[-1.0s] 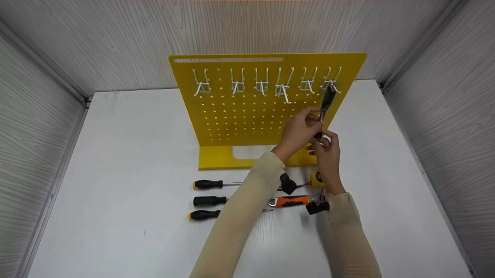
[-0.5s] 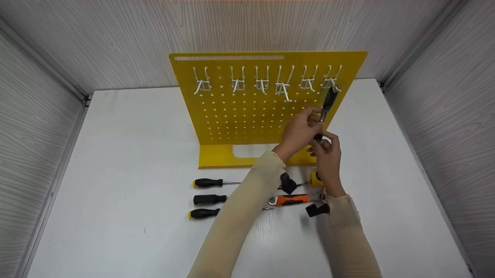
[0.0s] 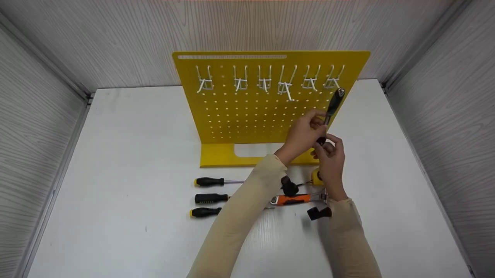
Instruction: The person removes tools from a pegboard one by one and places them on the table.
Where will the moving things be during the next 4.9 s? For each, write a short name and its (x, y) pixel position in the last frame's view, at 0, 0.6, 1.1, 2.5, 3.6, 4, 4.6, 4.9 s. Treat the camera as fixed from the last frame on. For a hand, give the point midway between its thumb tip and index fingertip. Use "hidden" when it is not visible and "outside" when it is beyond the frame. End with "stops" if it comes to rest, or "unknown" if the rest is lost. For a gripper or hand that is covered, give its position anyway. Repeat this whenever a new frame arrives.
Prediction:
ratchet wrench with dark green handle: (329, 117) (328, 121) (322, 133) (307, 178) (307, 204) (304, 209) stops
left hand: (324, 118) (323, 122) (318, 129) (297, 173) (291, 203) (289, 207) stops
right hand: (316, 135) (318, 138) (317, 148) (322, 178) (325, 195) (322, 203) (319, 205) (319, 206)

